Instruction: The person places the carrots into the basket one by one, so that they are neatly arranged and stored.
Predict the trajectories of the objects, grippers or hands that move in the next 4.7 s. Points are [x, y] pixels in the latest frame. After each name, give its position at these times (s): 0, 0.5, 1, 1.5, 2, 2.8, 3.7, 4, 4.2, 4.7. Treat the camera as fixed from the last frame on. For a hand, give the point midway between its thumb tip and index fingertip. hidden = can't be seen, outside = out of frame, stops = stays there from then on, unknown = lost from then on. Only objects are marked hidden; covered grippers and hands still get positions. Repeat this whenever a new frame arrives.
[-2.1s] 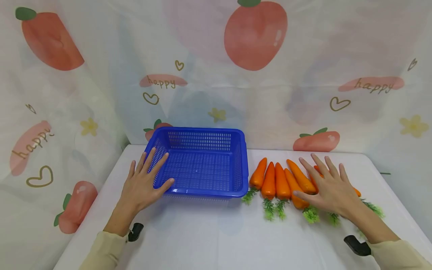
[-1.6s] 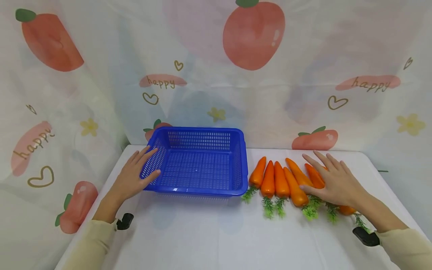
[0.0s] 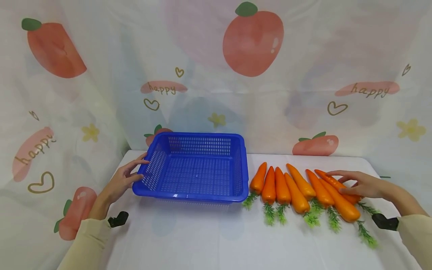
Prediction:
orange toy carrot with green leaves: [340, 187] [339, 186] [342, 181] [334, 167] [299, 151] [225, 149] [177, 167] [175, 168] [174, 168] [170, 171]
right hand: [337, 183] [336, 183] [338, 177] [331, 162] [298, 145] [225, 144] [179, 161] [178, 162] [177, 162] [174, 164]

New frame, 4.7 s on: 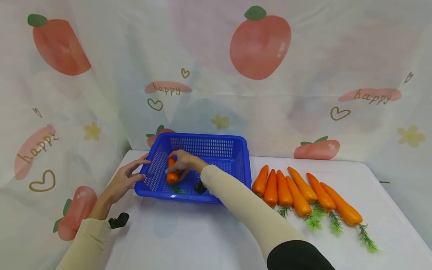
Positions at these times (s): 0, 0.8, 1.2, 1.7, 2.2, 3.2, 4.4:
right hand: [176, 165] [181, 164] [197, 161] [235, 152] [283, 151] [339, 173] [342, 198]

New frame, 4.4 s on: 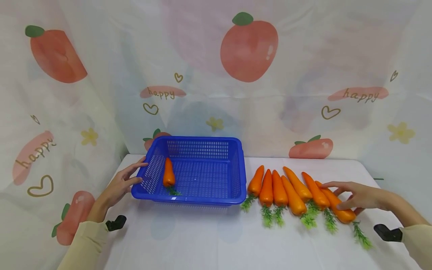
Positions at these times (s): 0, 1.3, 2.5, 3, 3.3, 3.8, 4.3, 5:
orange toy carrot with green leaves: [337, 204] [337, 203] [336, 171] [314, 160] [290, 154] [251, 148] [215, 151] [187, 164]
right hand: [336, 195] [335, 196] [335, 164] [313, 154] [290, 149] [252, 143] [216, 146] [189, 160]

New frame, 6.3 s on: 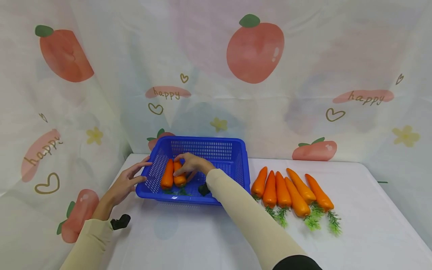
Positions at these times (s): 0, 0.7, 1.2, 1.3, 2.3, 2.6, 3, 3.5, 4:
right hand: [182, 168] [183, 167] [191, 165] [193, 164] [233, 155] [254, 153] [283, 154] [306, 163] [319, 171]

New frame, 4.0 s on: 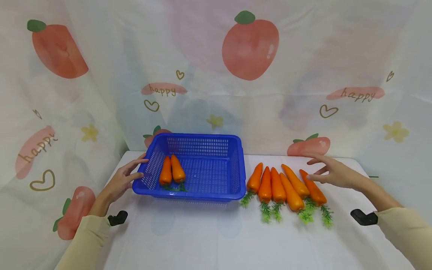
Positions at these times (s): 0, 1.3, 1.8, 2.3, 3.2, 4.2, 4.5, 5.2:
orange toy carrot with green leaves: [313, 188] [314, 188] [314, 188] [318, 186] [318, 163] [257, 137] [234, 136] [197, 149]
right hand: [312, 167] [314, 183] [314, 183] [316, 180] [318, 158] [258, 132] [236, 133] [198, 144]

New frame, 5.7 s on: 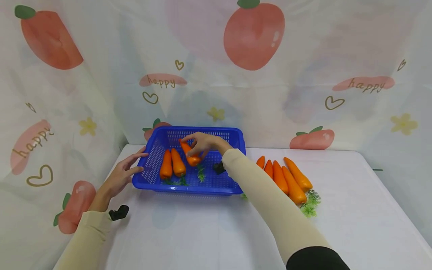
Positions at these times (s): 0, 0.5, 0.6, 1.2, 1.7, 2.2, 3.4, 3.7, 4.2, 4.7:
orange toy carrot with green leaves: [190, 154] [188, 159] stops
right hand: [192, 149] [189, 155] [189, 155] [188, 157] [188, 157] [190, 156] [224, 149] [244, 150] [278, 152] [299, 157]

